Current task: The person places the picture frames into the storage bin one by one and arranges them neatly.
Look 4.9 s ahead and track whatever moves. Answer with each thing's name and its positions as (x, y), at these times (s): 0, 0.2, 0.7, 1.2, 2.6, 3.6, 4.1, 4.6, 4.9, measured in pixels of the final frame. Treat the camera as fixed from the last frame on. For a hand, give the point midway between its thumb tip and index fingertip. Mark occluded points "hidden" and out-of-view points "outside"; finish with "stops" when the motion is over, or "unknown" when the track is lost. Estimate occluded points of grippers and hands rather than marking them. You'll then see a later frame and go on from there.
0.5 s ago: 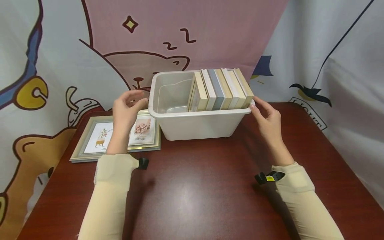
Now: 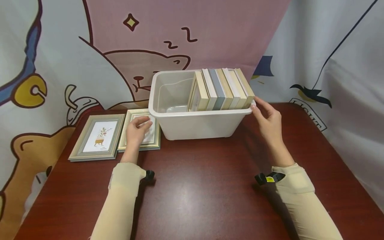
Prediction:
blue-edged floral picture frame: (140, 129) (140, 129) (140, 129) (136, 132) (124, 124) (120, 116) (110, 79) (150, 54) (182, 67)
left hand: (153, 120) (153, 125) (155, 132) (159, 136) (123, 112) (114, 111) (113, 94) (160, 83) (186, 89)

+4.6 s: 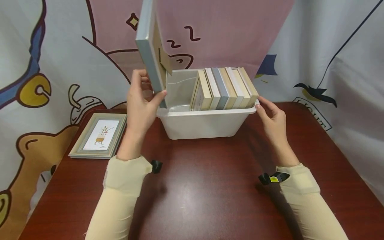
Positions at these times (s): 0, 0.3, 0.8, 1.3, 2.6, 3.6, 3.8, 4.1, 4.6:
blue-edged floral picture frame: (154, 53) (185, 66) (198, 85) (195, 92) stops
gray deer picture frame: (100, 135) (100, 135) (100, 135) (100, 135) (100, 135) (100, 135) (100, 135) (101, 136) (104, 127)
left hand: (163, 82) (189, 88) (201, 103) (204, 97) (140, 98) (123, 131) (122, 132) (124, 134) (119, 124)

